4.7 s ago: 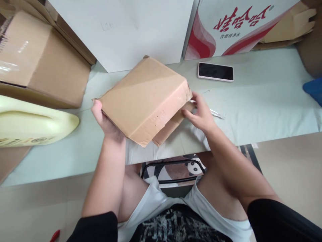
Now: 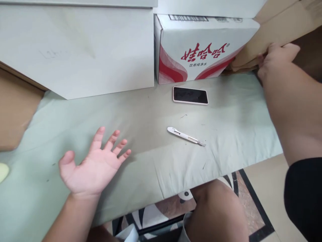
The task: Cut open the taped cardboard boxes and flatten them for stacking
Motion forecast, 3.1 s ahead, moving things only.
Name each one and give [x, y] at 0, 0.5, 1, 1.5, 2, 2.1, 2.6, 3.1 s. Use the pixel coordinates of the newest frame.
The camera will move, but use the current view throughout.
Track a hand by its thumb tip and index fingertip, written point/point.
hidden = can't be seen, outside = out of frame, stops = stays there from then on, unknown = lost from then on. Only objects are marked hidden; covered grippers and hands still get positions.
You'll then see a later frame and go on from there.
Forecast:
brown cardboard box: [277, 32] [247, 59] stops
small taped cardboard box: [15, 108] [15, 108] [15, 108] [10, 90] [95, 121] [119, 140] [125, 167] [128, 164]
left hand: [69, 145]/[100, 129] [53, 157]/[91, 134] outside outside unknown

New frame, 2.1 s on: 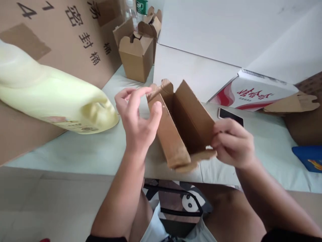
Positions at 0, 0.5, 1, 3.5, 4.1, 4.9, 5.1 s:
small taped cardboard box: [181, 126] [178, 147] [176, 147] [183, 131] [182, 138] [187, 152] [188, 154]
white utility knife: [223, 143] [223, 143] [223, 143] [223, 143] [223, 138] [224, 133] [233, 124]
left hand: [160, 105]/[155, 99] [175, 119]/[171, 112] [181, 123]/[186, 114] [170, 129]/[168, 131] [190, 138]/[190, 121] [201, 151]/[196, 141] [202, 154]/[201, 144]
right hand: [214, 138]/[213, 149] [232, 179]/[227, 162] [208, 177]/[203, 153] [225, 144]/[216, 145] [224, 145]/[219, 152] [224, 137]/[221, 133] [231, 130]/[228, 124]

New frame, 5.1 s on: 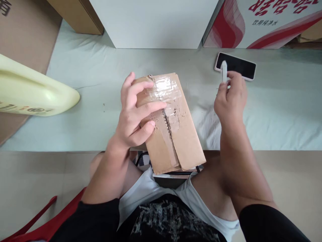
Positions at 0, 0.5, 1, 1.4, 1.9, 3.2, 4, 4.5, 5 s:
small taped cardboard box: [171, 124] [172, 124] [176, 128] [177, 130] [175, 131] [177, 130] [178, 131] [176, 131] [174, 131]
white utility knife: [224, 75] [266, 95] [254, 100] [237, 120] [211, 122] [216, 129] [246, 144] [257, 154] [270, 109]
left hand: [156, 125]/[164, 112] [163, 126]/[164, 108] [166, 128]/[167, 99] [170, 131]/[168, 104] [164, 130]/[170, 100] [162, 127]/[169, 99] [162, 126]/[169, 100] [164, 128]/[171, 99] [157, 125]/[175, 116]
right hand: [222, 85]/[220, 78] [242, 75]/[238, 76] [250, 74]/[217, 92] [193, 110]/[194, 104] [181, 111]/[180, 107] [185, 115]/[185, 118] [198, 129]/[197, 143] [226, 138]/[224, 156] [269, 105]/[291, 109]

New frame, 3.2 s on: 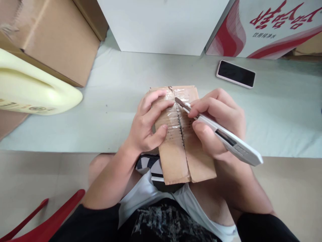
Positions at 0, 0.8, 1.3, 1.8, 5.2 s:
small taped cardboard box: [182, 134] [183, 135] [181, 135] [179, 135] [176, 80]
white utility knife: [222, 134] [253, 150] [263, 161] [274, 117] hidden
left hand: [168, 130]/[175, 103] [168, 129]/[175, 104] [169, 131]/[177, 103] [162, 128]/[180, 120] [156, 116]/[146, 102]
right hand: [192, 120]/[191, 123] [205, 134]/[204, 148] [235, 144]/[234, 162] [275, 113]/[296, 119] [201, 110]/[204, 113]

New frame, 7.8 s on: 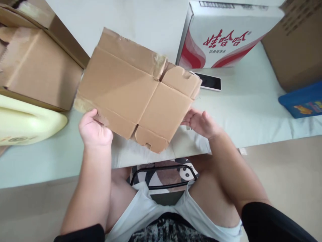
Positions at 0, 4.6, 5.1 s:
small taped cardboard box: [138, 91] [233, 53] [233, 53]
left hand: [97, 110]/[95, 100] [115, 117]/[127, 118] [115, 119]/[126, 120]

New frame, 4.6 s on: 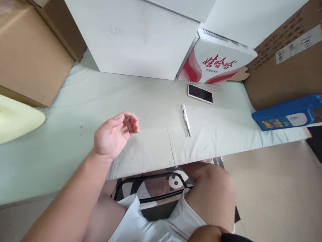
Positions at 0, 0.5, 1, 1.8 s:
left hand: [127, 118]/[136, 121] [127, 120]/[135, 122] [88, 112]/[106, 114] outside

